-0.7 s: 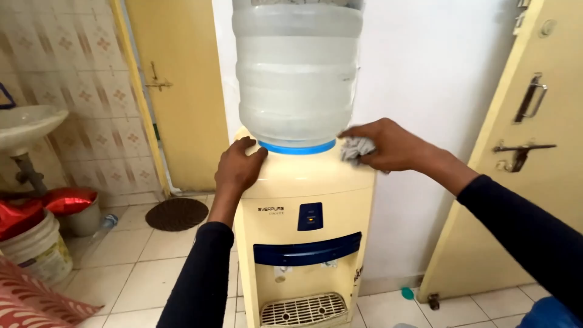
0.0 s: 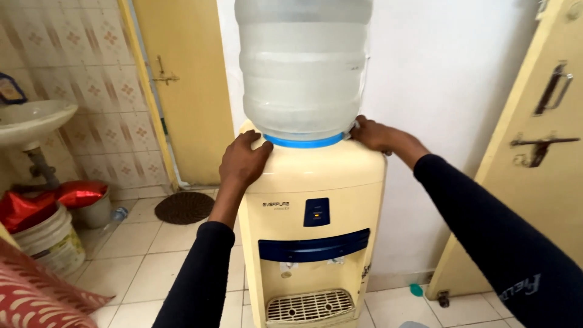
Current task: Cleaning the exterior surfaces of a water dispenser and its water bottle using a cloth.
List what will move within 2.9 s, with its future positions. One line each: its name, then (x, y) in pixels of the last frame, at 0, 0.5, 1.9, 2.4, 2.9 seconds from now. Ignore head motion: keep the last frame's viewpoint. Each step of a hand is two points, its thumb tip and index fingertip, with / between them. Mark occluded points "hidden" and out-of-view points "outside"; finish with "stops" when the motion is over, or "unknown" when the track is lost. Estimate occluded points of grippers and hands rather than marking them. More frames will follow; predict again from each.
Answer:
left hand: (269, 144)/(257, 135) (268, 147)/(255, 139) (266, 123)/(258, 113) (254, 146)/(255, 138) (252, 146)/(252, 139)
right hand: (347, 131)/(358, 115) (342, 129)/(352, 137) (349, 112)/(351, 106) (337, 129)/(344, 130) (352, 140)/(356, 132)

